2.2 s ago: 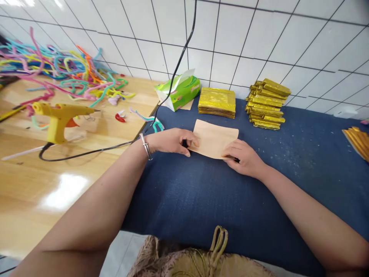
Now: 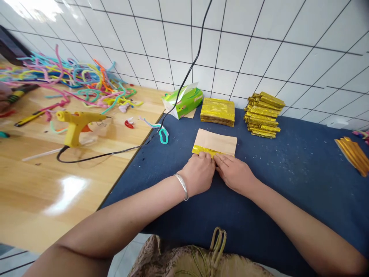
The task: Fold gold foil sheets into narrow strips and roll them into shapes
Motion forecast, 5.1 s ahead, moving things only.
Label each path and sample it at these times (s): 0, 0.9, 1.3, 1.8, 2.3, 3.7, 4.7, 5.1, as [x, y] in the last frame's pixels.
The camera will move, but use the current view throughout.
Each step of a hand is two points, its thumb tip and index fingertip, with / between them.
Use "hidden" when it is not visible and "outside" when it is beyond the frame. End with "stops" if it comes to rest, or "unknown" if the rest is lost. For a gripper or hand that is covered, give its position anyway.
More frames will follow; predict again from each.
gold foil sheet: [214, 145] [214, 150] [215, 149] [212, 154] [212, 149] stops
left hand: [213, 171]/[212, 163] [207, 149]/[208, 143] [209, 146]/[211, 146] [205, 152]/[211, 149] [207, 152]/[203, 151] [202, 153]/[210, 148] [203, 154]/[207, 155] [205, 153]/[205, 155]
right hand: [219, 169]/[214, 159] [236, 152]/[229, 139] [233, 151]/[227, 148] [230, 160]/[222, 158] [223, 151]/[226, 156] [227, 150]/[225, 148] [226, 151]/[224, 147] [224, 152]/[224, 146]

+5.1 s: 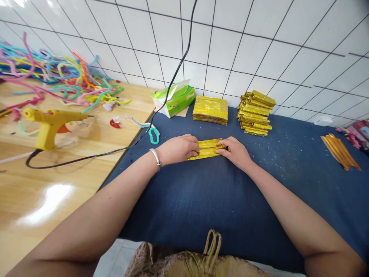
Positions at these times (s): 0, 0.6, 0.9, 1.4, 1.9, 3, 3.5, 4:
left hand: [198, 152]/[199, 155] [195, 154]/[204, 153] [194, 155]/[206, 154] [197, 158]/[208, 155] [192, 170]/[201, 157] unknown
right hand: [218, 150]/[217, 145] [219, 150]/[218, 145] [221, 150]/[218, 144] [221, 149]/[217, 141] [200, 170]/[202, 146] [209, 159]/[211, 143] [210, 160]/[212, 142] [215, 153]/[213, 139]

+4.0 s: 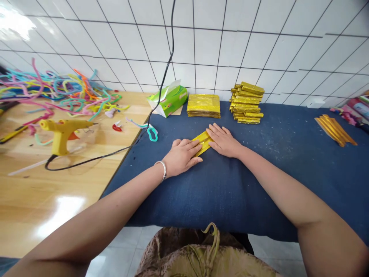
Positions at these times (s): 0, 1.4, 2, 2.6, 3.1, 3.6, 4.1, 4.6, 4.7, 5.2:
left hand: [202, 160]/[204, 147] [207, 152]/[212, 139] [209, 153]/[212, 137] [210, 154]/[213, 138] [211, 154]/[212, 139] [214, 170]/[216, 148] [217, 179]/[220, 154] [220, 188]/[221, 159] [220, 189]/[222, 160] [208, 176]/[220, 165]
right hand: [210, 143]/[207, 130] [212, 143]/[212, 132] [212, 144]/[211, 133] [212, 144]/[210, 132] [206, 132]/[199, 128] [206, 129]/[197, 129] [204, 133]/[197, 133] [204, 139]/[196, 133] stops

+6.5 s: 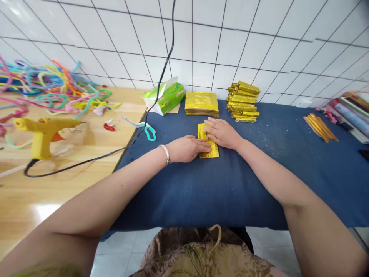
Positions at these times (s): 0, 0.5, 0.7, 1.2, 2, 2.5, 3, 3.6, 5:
left hand: [198, 152]/[212, 152] [196, 154]/[212, 150] [196, 154]/[212, 150] [196, 156]/[211, 145] [200, 155]/[208, 150] [203, 153]/[208, 150] [202, 150]/[202, 153] [202, 148]/[201, 151] [207, 156]/[212, 154]
right hand: [210, 136]/[203, 129] [224, 153]/[214, 150] [222, 153]/[211, 151] [219, 154]/[214, 153] [218, 151]/[216, 152] [217, 152]/[215, 152] [218, 147]/[221, 152] [217, 146]/[220, 149] [216, 145]/[221, 149]

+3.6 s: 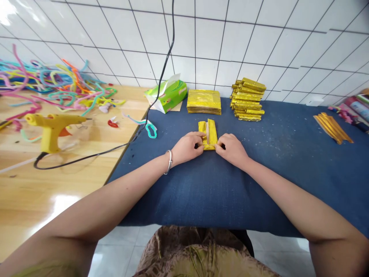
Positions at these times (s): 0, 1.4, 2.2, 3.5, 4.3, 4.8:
gold foil sheet: [208, 135] [206, 135] [207, 134] [216, 147] [207, 146] [207, 146]
left hand: [202, 147]/[202, 150] [207, 155]/[212, 153] [205, 161]/[209, 152] [203, 140]/[212, 138] [202, 132]/[207, 133] [196, 139]/[205, 134]
right hand: [218, 145]/[221, 149] [217, 145]/[222, 148] [217, 157]/[212, 149] [224, 145]/[219, 142] [210, 144]/[208, 130] [215, 143]/[211, 131]

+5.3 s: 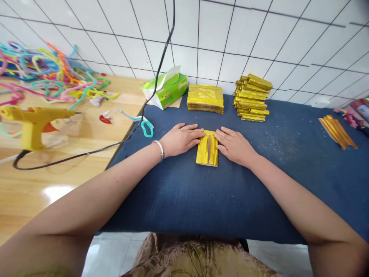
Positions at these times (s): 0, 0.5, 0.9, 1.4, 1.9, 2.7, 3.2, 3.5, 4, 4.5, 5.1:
gold foil sheet: [208, 148] [204, 143] [205, 143] [204, 143] [205, 143] [206, 140] [206, 139] stops
right hand: [219, 146]/[214, 135] [220, 147]/[214, 135] [219, 147]/[212, 130] [217, 145]/[211, 130] [216, 147]/[210, 129] [216, 152]/[208, 146] [215, 154]/[213, 153] [214, 153]/[212, 152] [214, 151]/[216, 152] [212, 153]/[210, 153] [213, 150]/[217, 154]

